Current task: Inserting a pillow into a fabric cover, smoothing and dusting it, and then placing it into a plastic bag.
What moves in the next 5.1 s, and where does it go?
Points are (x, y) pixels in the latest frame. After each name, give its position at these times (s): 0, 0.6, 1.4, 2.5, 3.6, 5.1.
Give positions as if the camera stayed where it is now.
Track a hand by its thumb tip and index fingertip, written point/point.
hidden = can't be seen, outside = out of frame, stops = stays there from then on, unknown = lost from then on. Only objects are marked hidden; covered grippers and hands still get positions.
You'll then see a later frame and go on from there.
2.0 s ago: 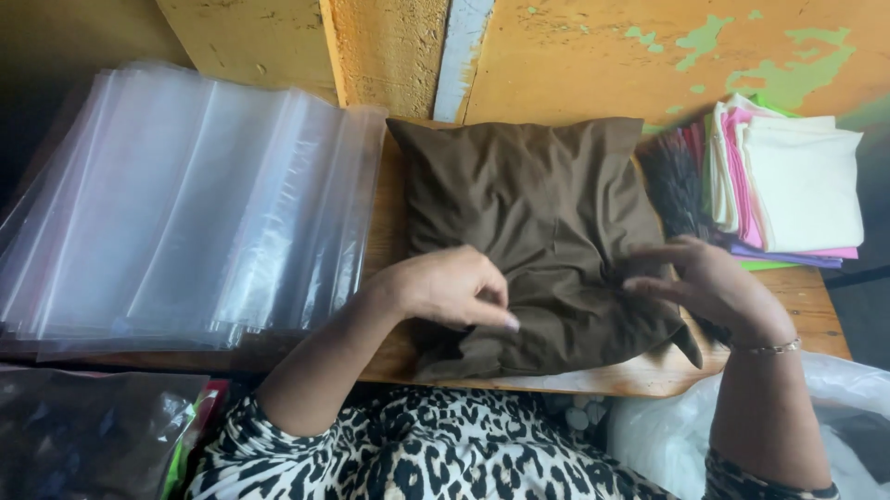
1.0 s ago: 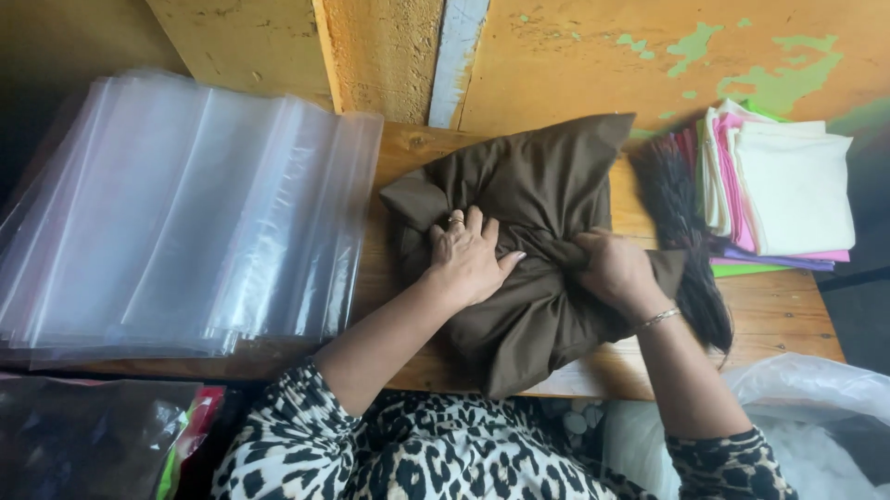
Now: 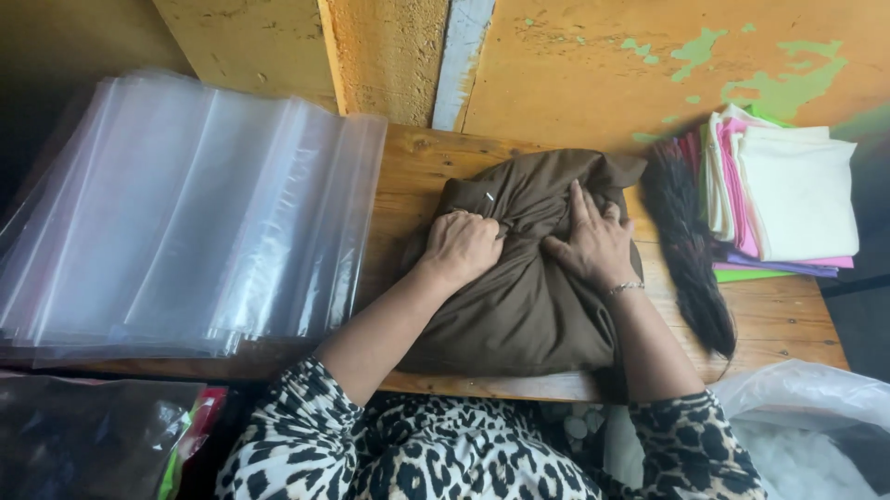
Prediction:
brown pillow: (526, 267) (536, 271) (547, 294) (519, 314) (542, 280) (537, 264)
left hand: (504, 238)/(486, 241) (513, 245)/(488, 202) (498, 215)/(479, 175) (489, 229)/(490, 209) (530, 219)/(507, 176) (520, 225)/(491, 178)
right hand: (549, 244)/(576, 183) (574, 229)/(600, 206) (621, 210)/(635, 182) (537, 254)/(548, 246) (581, 234)/(617, 211) (526, 305)/(546, 263)

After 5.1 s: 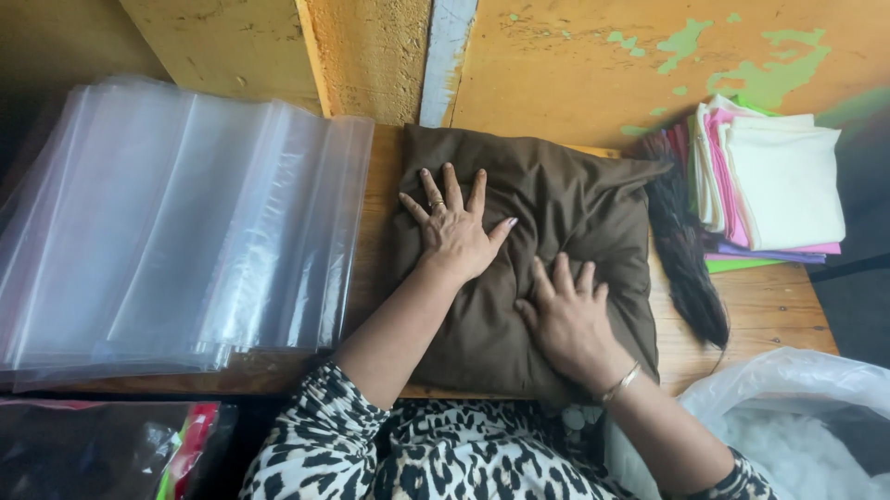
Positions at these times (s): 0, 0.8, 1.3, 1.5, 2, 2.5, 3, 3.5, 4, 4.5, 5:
brown pillow: (528, 261) (527, 246) (533, 254) (525, 262) (527, 266) (561, 287) (522, 295) (510, 283) (518, 283) (508, 270) (520, 266)
left hand: (509, 222)/(479, 175) (525, 217)/(501, 183) (527, 224)/(506, 189) (528, 222)/(501, 190) (517, 228)/(488, 217) (526, 276)/(514, 270) (523, 230)/(511, 193) (488, 216)/(485, 208) (529, 263)/(495, 254) (487, 265)/(474, 222) (491, 237)/(465, 195)
right hand: (518, 303)/(537, 259) (518, 254)/(553, 202) (530, 248)/(567, 217) (516, 308)/(527, 246) (556, 296)/(555, 262) (577, 255)/(569, 220) (527, 270)/(542, 218) (551, 241)/(562, 225) (541, 301)/(542, 257) (531, 281)/(547, 249) (525, 262)/(553, 230)

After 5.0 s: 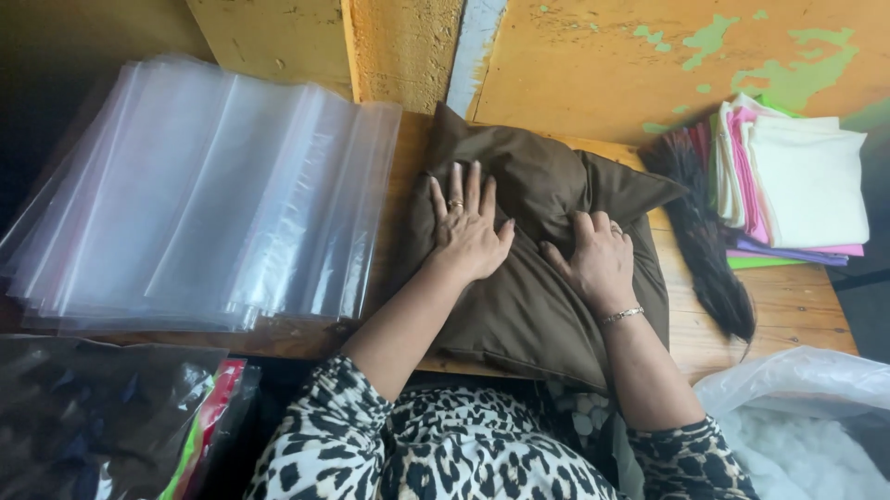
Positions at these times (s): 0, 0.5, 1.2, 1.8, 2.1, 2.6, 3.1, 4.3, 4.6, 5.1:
brown pillow: (540, 253) (533, 263) (524, 274) (530, 278) (536, 275) (523, 283) (545, 268) (541, 216) (539, 251) (528, 268)
left hand: (513, 222)/(488, 181) (509, 232)/(472, 187) (513, 200)/(497, 184) (509, 207)/(502, 179) (525, 208)/(514, 171) (518, 212)/(504, 180) (527, 305)/(509, 230) (533, 252)/(515, 217) (489, 244)/(472, 231) (481, 189)/(464, 167)
right hand: (545, 249)/(573, 220) (553, 276)/(563, 232) (528, 219)/(516, 195) (566, 191)/(589, 190) (519, 265)/(531, 215) (550, 252)/(559, 231) (559, 350)/(566, 269) (554, 265)/(544, 221) (582, 289)/(576, 256) (611, 202)/(616, 199)

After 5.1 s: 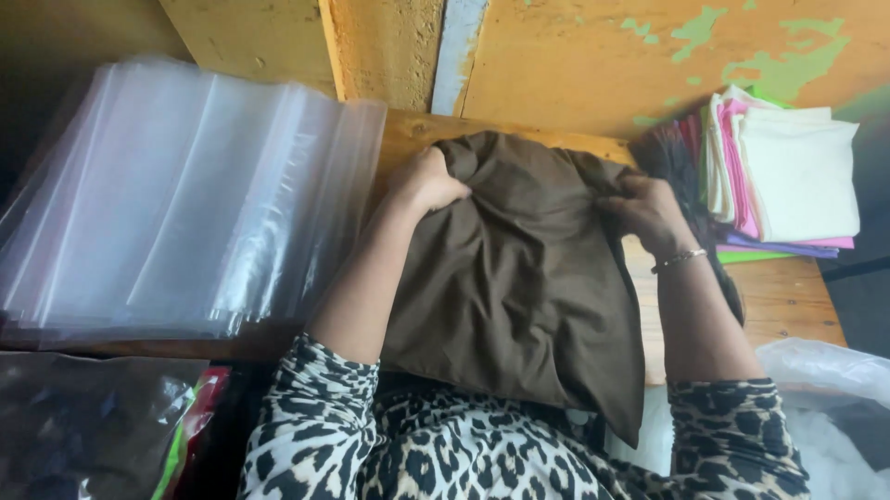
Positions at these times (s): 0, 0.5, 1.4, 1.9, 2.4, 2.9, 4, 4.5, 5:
brown pillow: (517, 271) (611, 167) (506, 260) (499, 257) (495, 261) (487, 257) (494, 259) stops
dark feather duster: (688, 201) (688, 201) (688, 201) (658, 206) (465, 226) (368, 254) (611, 202) (546, 201) (475, 239)
left hand: (467, 194)/(450, 171) (431, 155)/(455, 132) (475, 242)/(464, 218) (538, 260)/(515, 214) (527, 290)/(515, 253) (514, 274)/(472, 198) (501, 243)/(459, 205) (503, 250)/(469, 215) (487, 260)/(463, 229)

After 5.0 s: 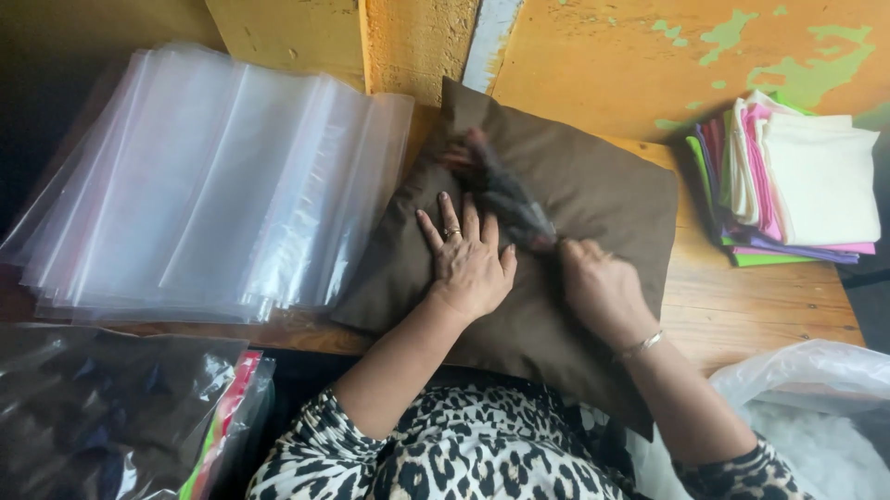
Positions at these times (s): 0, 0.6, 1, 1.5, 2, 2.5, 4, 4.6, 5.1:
brown pillow: (521, 250) (528, 249) (524, 229) (519, 226) (523, 232) (522, 232) (549, 251) (594, 287) (613, 178)
dark feather duster: (526, 222) (631, 187) (563, 152) (661, 197) (551, 184) (459, 244) (627, 190) (606, 174) (665, 159)
left hand: (511, 253)/(487, 222) (506, 273)/(475, 227) (533, 248)/(502, 201) (530, 265)/(499, 211) (527, 271)/(495, 215) (528, 271)/(499, 232) (507, 225)/(413, 177) (530, 295)/(481, 232) (565, 223)/(560, 217)
right hand: (581, 266)/(575, 258) (635, 239)/(647, 216) (567, 219)/(588, 195) (674, 234)/(672, 229) (589, 224)/(576, 208) (519, 281)/(503, 259) (634, 228)/(640, 211) (612, 207)/(625, 195) unknown

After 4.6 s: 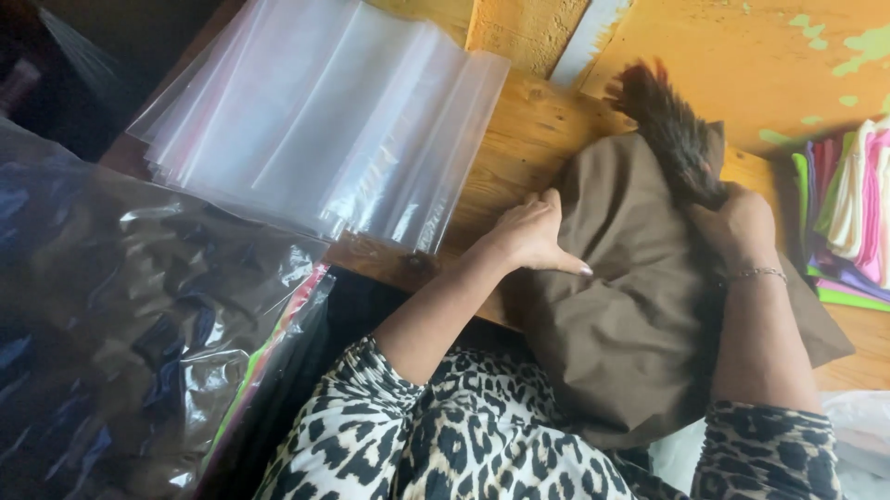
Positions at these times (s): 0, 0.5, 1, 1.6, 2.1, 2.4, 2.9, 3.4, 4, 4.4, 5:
brown pillow: (654, 285) (720, 161) (635, 231) (621, 232) (618, 234) (631, 241) (625, 224) (630, 222) (634, 225) (645, 237) (651, 226)
dark feather duster: (695, 174) (765, 169) (847, 164) (730, 183) (722, 194) (654, 186) (742, 196) (785, 182) (726, 163) (668, 185) (670, 182)
left hand: (589, 275)/(551, 205) (651, 203)/(652, 191) (606, 315)/(620, 288) (576, 263)/(579, 214) (576, 253)/(557, 224) (603, 268)/(579, 183) (630, 250)/(606, 173) (593, 219)/(613, 234) (661, 303)/(667, 246) (645, 291)/(657, 250) (611, 301)/(631, 233)

